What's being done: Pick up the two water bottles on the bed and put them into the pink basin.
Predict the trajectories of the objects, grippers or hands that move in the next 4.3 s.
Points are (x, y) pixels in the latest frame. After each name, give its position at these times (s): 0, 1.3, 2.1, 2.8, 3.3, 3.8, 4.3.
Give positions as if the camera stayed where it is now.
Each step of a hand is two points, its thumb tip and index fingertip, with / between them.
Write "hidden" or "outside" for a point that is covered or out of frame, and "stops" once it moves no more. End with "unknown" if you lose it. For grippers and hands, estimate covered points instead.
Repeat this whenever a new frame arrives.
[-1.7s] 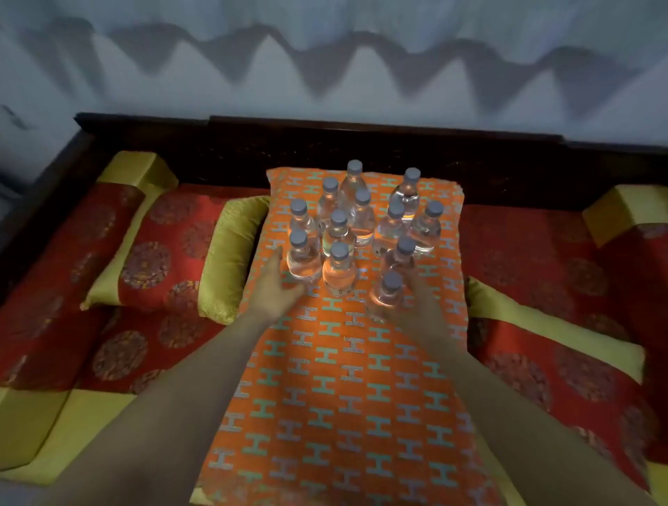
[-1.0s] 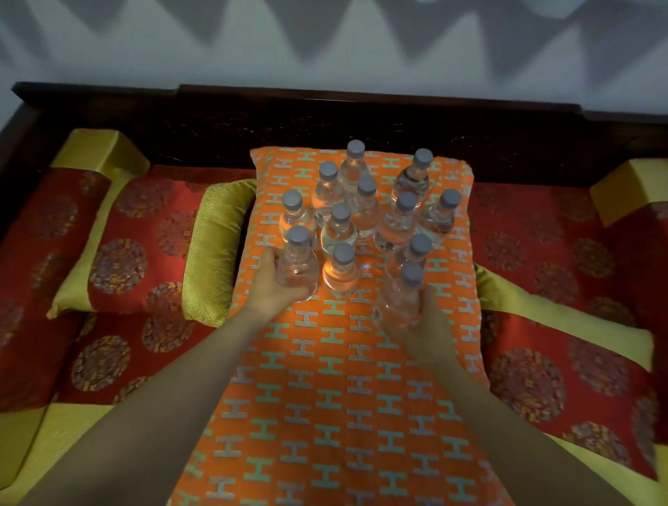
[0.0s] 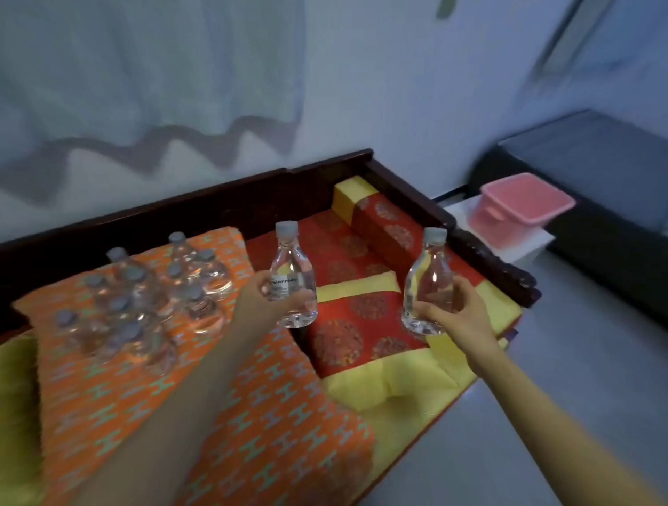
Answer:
clear water bottle with gray cap: (292, 280) (626, 225) (591, 185) (539, 185) (516, 197) (514, 199) (519, 195)
clear water bottle with gray cap: (429, 285) outside (644, 183) (561, 181) (522, 202) (529, 192) (530, 190)
left hand: (312, 298)/(294, 280) (647, 243)/(607, 223) (602, 198)/(581, 185) (549, 192)/(530, 185) (520, 205)/(509, 194) (519, 205)/(507, 195) (522, 200)/(516, 192)
right hand: (413, 309)/(433, 285) outside (640, 194)/(644, 179) (557, 187)/(557, 178) (522, 204)/(518, 200) (529, 198)/(525, 187) (535, 190)/(529, 190)

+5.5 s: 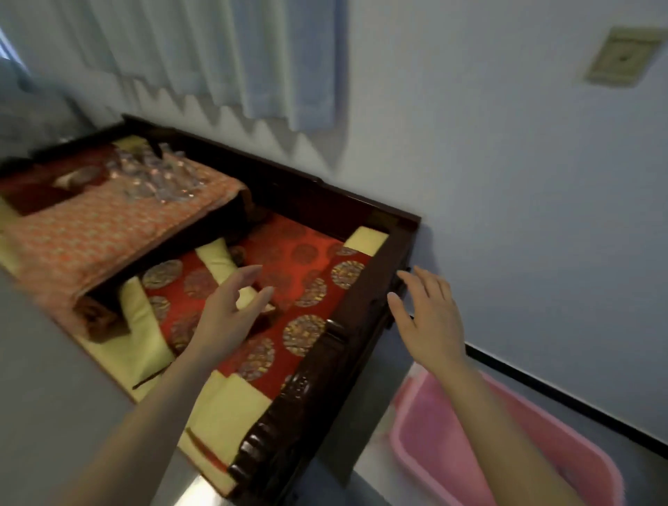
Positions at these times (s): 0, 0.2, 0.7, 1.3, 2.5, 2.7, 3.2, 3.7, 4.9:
clear water bottle with gray cap: hidden hidden hidden hidden (110, 177) (110, 177) (114, 182) (104, 173) (34, 165)
clear water bottle with gray cap: hidden hidden hidden hidden (133, 183) (133, 183) (126, 178) (120, 173) outside
left hand: (273, 286)/(266, 263) (75, 305)/(59, 270) outside outside (73, 173)/(79, 168) (94, 184)/(103, 173) (110, 190)/(123, 179) (99, 183)/(104, 175) (23, 181)/(36, 162)
right hand: (393, 293)/(400, 273) (257, 278)/(275, 254) (63, 270)/(85, 246) (17, 221)/(29, 207) (113, 190)/(134, 179) (120, 188)/(145, 178) (119, 184)/(133, 172) (113, 173)/(129, 171) outside

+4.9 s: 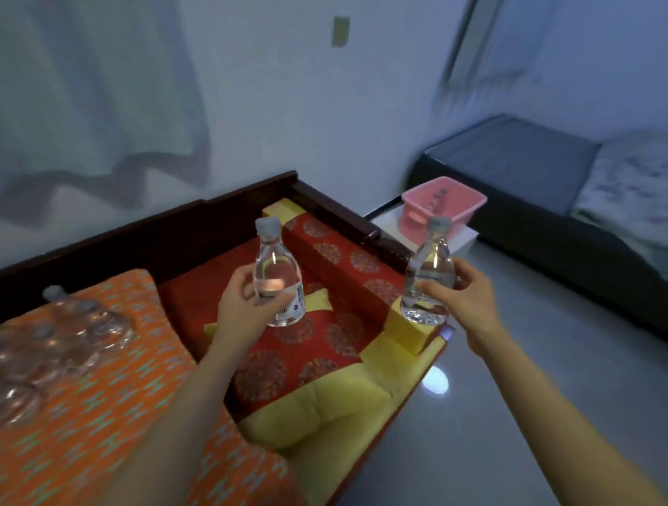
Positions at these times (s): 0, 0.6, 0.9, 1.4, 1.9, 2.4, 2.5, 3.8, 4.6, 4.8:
clear water bottle with gray cap: (278, 276) (439, 231) (464, 200) (494, 181) (486, 171) (458, 173) (453, 174) (426, 212) (430, 200) (431, 200)
clear water bottle with gray cap: (429, 274) (561, 249) (570, 209) (575, 182) (546, 161) (495, 161) (485, 166) (447, 211) (454, 200) (454, 201)
left hand: (294, 298)/(272, 272) (449, 250)/(434, 228) (474, 215)/(460, 198) (504, 192)/(491, 178) (494, 180)/(477, 169) (469, 178)/(448, 173) (464, 179)/(444, 175) (434, 212)/(421, 207) (434, 201)/(431, 198) (434, 200)/(431, 198)
right hand: (416, 288)/(430, 262) (543, 259)/(561, 236) (555, 219)/(571, 201) (565, 190)/(573, 175) (539, 170)/(543, 157) (490, 170)/(490, 161) (480, 175)/(481, 165) (451, 214)/(443, 207) (456, 197)/(452, 199) (459, 197)/(453, 199)

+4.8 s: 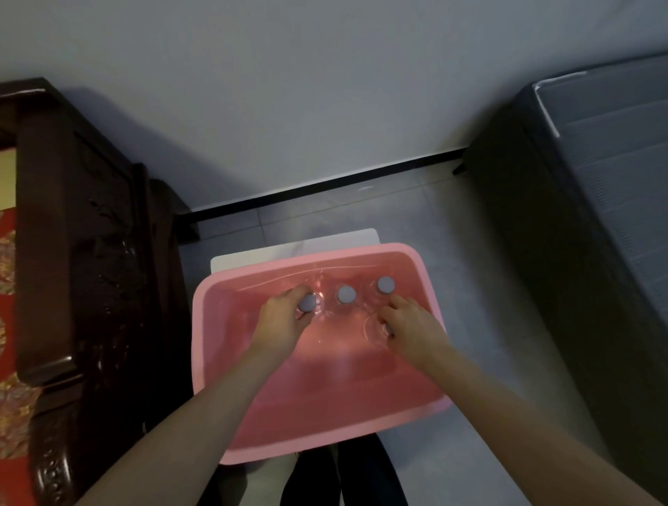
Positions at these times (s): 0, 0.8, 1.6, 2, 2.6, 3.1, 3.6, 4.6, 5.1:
left hand: (312, 311)/(312, 296) outside/(10, 356) unknown
right hand: (395, 327)/(382, 319) (225, 274)/(228, 240) unknown

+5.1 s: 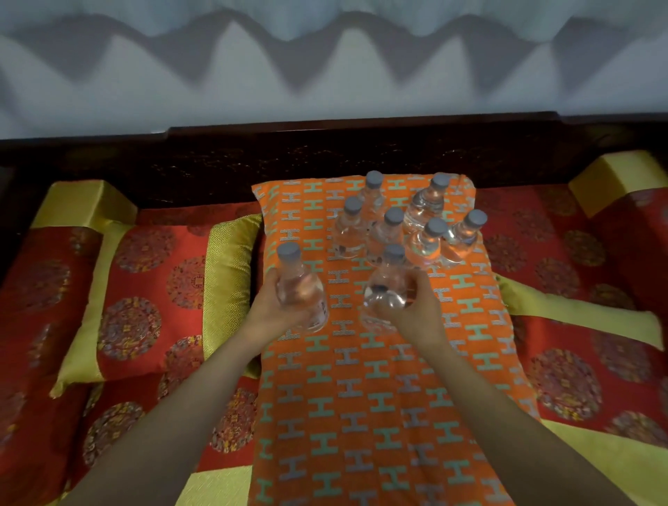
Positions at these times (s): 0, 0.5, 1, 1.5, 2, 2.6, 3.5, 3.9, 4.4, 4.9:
clear water bottle with gray cap: (300, 290) (364, 275) outside outside outside outside outside outside outside outside
clear water bottle with gray cap: (386, 290) (547, 313) outside outside outside outside outside outside outside outside
left hand: (322, 310)/(300, 272) (378, 300)/(364, 269) outside outside outside outside outside outside outside outside
right hand: (368, 305)/(395, 274) (543, 328)/(578, 302) outside unknown

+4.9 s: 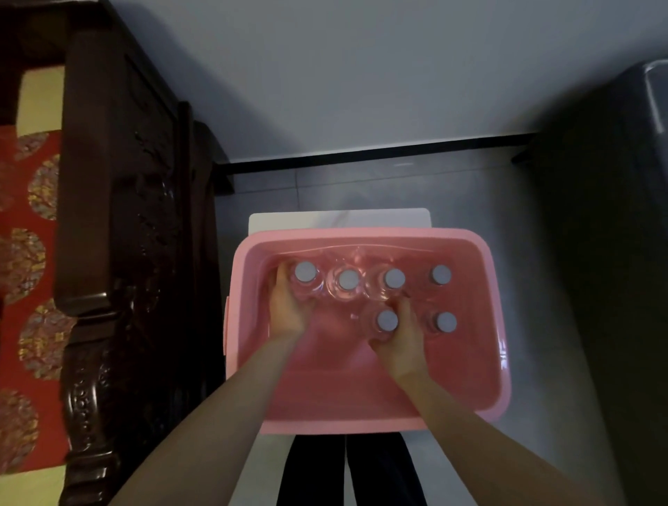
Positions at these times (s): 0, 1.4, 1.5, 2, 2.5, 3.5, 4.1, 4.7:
left hand: (323, 297)/(303, 267) (300, 291)/(315, 273) (305, 293)/(314, 269) (64, 363)/(35, 305) unknown
right hand: (371, 337)/(385, 303) (393, 315)/(397, 299) (412, 299)/(416, 297) (253, 281)/(263, 229) unknown

